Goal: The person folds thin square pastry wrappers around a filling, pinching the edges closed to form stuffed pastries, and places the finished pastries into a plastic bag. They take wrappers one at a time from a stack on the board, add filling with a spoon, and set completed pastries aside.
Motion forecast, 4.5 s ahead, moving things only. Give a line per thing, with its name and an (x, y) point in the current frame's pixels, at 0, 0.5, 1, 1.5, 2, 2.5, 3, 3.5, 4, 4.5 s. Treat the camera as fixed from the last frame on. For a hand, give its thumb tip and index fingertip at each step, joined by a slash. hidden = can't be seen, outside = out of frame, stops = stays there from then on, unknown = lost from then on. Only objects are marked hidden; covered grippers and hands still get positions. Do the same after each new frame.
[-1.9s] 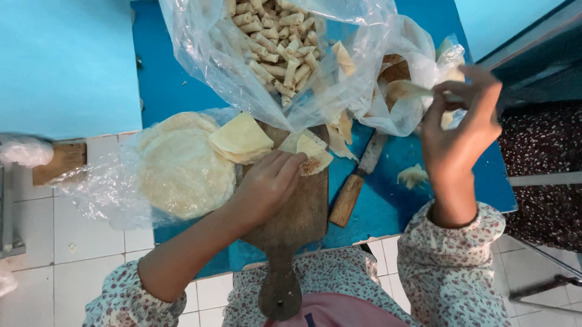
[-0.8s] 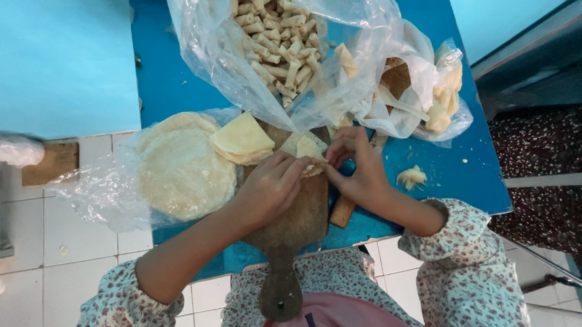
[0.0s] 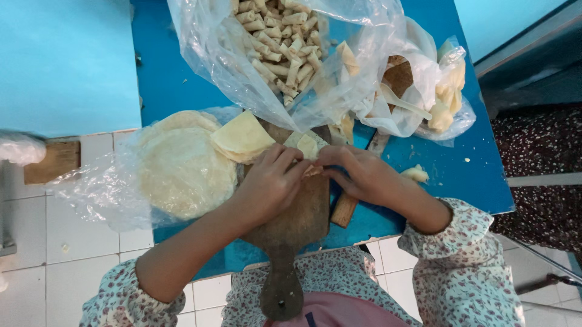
filled pastry wrapper: (309, 154) (310, 154) (309, 153) (311, 151) (311, 151) (310, 150) (310, 149) (308, 144) (310, 136) (333, 159)
left hand: (297, 180)/(308, 163) (295, 180)/(308, 160) (302, 171)/(305, 163) (300, 169)/(305, 157) (298, 176)/(303, 159) (298, 165)/(305, 152) (298, 168)/(304, 153) (298, 159)/(304, 139) (293, 162)/(302, 138) (312, 181)/(321, 158)
right hand: (326, 176)/(322, 159) (321, 177)/(325, 157) (318, 162)/(325, 135) (321, 164)/(321, 154) (322, 167)/(323, 151) (323, 156)/(324, 143) (320, 159)/(323, 147) (323, 159)/(316, 147) (323, 144)/(327, 130) (343, 170)/(357, 137)

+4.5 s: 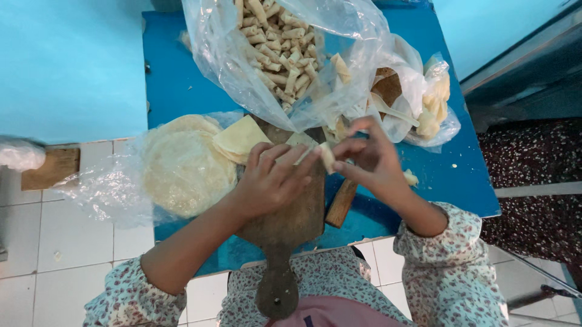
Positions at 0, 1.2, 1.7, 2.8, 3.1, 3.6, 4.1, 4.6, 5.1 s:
translucent plastic spoon: (394, 112) (405, 81) (402, 99) (385, 106) (324, 140) (318, 147) (401, 98) (382, 106) (382, 106)
filled pastry wrapper: (327, 157) (283, 76) stops
left hand: (308, 175)/(316, 152) (300, 172)/(298, 156) (299, 170)/(291, 153) (294, 167)/(284, 149) (287, 163)/(281, 153) (286, 159)/(275, 143) (282, 157)/(277, 142) (278, 156)/(273, 145) (300, 163)/(295, 155)
right hand: (336, 165)/(349, 135) (420, 89)/(419, 77) (420, 91)/(424, 73) (413, 98)/(426, 79) (346, 133)/(351, 120) (342, 168)/(333, 153) (418, 108)/(424, 91) (323, 155)/(313, 142) (318, 151)/(320, 131)

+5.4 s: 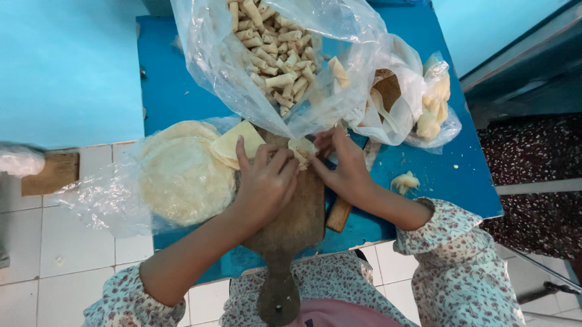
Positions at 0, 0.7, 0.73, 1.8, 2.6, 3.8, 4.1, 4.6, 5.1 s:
left hand: (294, 175)/(294, 164) (292, 174)/(292, 161) (292, 174)/(293, 158) (287, 170)/(290, 161) (295, 161)/(298, 150) (290, 156)/(294, 148) (293, 159)/(294, 147) (291, 153)/(289, 147) (279, 157)/(284, 133)
right hand: (311, 157)/(320, 135) (306, 160)/(308, 148) (306, 161)/(308, 148) (307, 173)/(307, 146) (312, 160)/(312, 146) (310, 157)/(311, 146) (306, 154)/(309, 142) (309, 161)/(303, 151) (308, 151)/(307, 134)

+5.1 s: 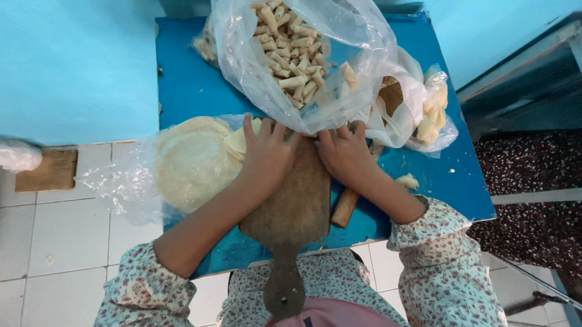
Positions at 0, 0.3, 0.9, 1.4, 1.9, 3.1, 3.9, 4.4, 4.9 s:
filled pastry wrapper: (312, 146) (316, 150) (322, 155) (352, 85) hidden (323, 68) stops
small stack of cut pastry wrappers: (236, 142) (236, 142) (236, 142) (236, 142) (236, 142) (309, 176) (255, 147) (272, 149) (298, 174)
left hand: (293, 150)/(299, 127) (289, 150)/(292, 128) (308, 168)/(321, 149) (363, 87)/(379, 70) (336, 74)/(338, 62) (306, 175)/(309, 168) (237, 136)/(249, 136) (259, 151)/(267, 141) (290, 173)/(291, 164)
right hand: (320, 146)/(320, 130) (315, 139)/(319, 126) (340, 157)/(345, 137) (385, 151)/(399, 133) (390, 149)/(402, 130) (325, 185)/(335, 160) (328, 150)/(329, 144) (320, 152)/(326, 137) (312, 172)/(320, 146)

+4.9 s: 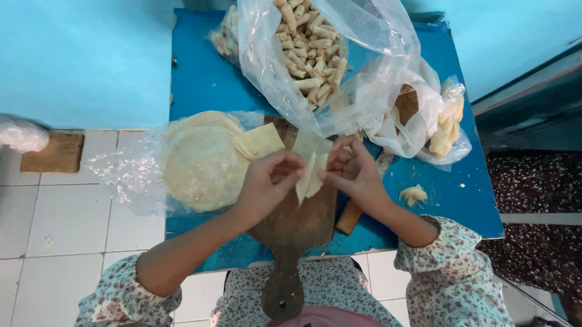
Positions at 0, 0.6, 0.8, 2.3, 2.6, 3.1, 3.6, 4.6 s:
small stack of cut pastry wrappers: (307, 176) (269, 147) (267, 146) (262, 142) (275, 143) (278, 142) (270, 146) (236, 148)
thin pastry wrapper: (317, 174) (321, 175) (313, 175) (312, 159) stops
left hand: (301, 175)/(303, 167) (249, 138)/(247, 131) (246, 137)/(244, 129) (290, 197)/(301, 185) (273, 166)/(276, 152) (280, 161)/(276, 152) (257, 127)/(254, 126) (226, 138)/(225, 128)
right hand: (323, 176)/(334, 150) (332, 173)/(333, 158) (329, 170)/(324, 165) (350, 178)/(328, 164) (355, 172)/(338, 162) (350, 177)/(331, 163) (347, 178)/(330, 162) (269, 203)/(267, 181)

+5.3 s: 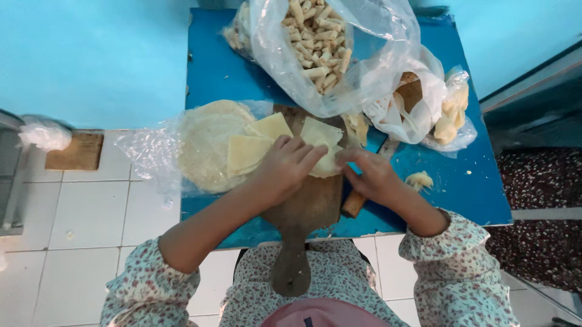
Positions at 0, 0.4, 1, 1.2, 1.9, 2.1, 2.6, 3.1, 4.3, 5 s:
small stack of cut pastry wrappers: (246, 153) (246, 153) (265, 149) (271, 148) (324, 168) (322, 172) hidden hidden hidden hidden
thin pastry wrapper: (325, 162) (339, 165) (332, 162) stops
thin pastry wrapper: hidden hidden hidden hidden hidden hidden (329, 166) (329, 178) (326, 179) (330, 182)
thin pastry wrapper: hidden hidden hidden hidden hidden hidden (361, 200) (369, 199) (343, 188) (363, 194)
left hand: (307, 172)/(323, 148) (307, 178)/(329, 161) (268, 143)/(263, 140) (292, 146)/(284, 143) (320, 169)/(317, 163) (311, 160)/(310, 159) (320, 174)/(320, 163) (319, 175)/(318, 143) (331, 183)/(328, 168) (320, 170)/(322, 158)
right hand: (344, 164)/(342, 155) (360, 170)/(348, 160) (359, 161)/(355, 151) (338, 174)/(344, 149) (335, 173)/(348, 142) (341, 167)/(355, 137) (343, 170)/(343, 145) (336, 173)/(345, 145) (349, 178)/(360, 132) (363, 221)/(360, 195)

